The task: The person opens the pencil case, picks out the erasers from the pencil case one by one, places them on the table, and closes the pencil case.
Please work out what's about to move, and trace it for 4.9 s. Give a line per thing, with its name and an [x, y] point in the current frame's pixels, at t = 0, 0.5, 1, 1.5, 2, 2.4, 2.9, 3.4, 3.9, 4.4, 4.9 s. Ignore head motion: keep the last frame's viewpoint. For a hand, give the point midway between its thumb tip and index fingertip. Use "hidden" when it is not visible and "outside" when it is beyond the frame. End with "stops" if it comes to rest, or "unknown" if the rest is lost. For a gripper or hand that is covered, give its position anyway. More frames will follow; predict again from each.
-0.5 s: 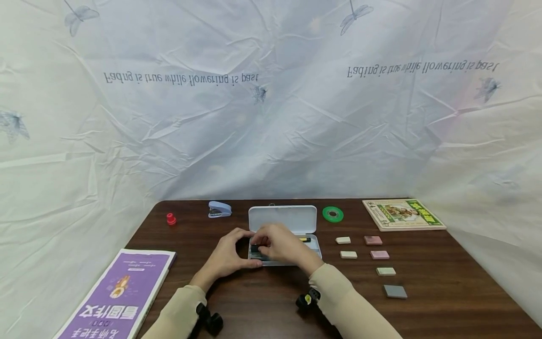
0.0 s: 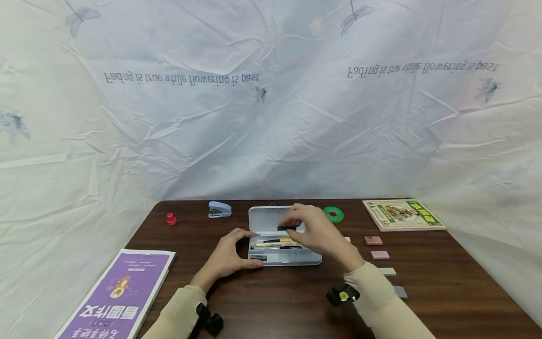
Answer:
black eraser: [287, 228] [341, 229] [354, 266] [355, 274] stops
blue-gray eraser: [258, 258] [258, 258] [258, 258] [258, 258] [258, 258] [258, 258] [258, 258] [258, 258] [258, 256] [273, 237] [317, 228]
right hand: [285, 232] [340, 235] [357, 269] [356, 278] [337, 244] [300, 229] [262, 236] [257, 257] [257, 259] [275, 236] [321, 230]

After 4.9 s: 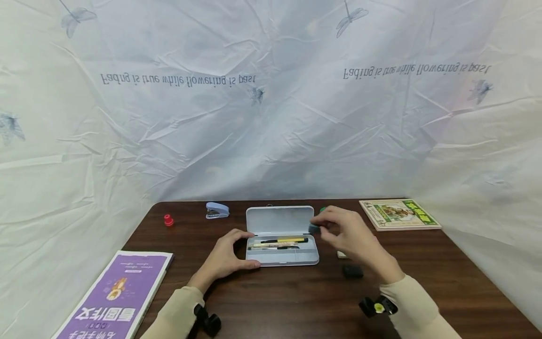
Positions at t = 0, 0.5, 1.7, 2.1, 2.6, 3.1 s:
blue-gray eraser: [314, 228] [350, 255] [360, 289] stops
right hand: [317, 230] [353, 255] [358, 291] [338, 246] [310, 235] [306, 238]

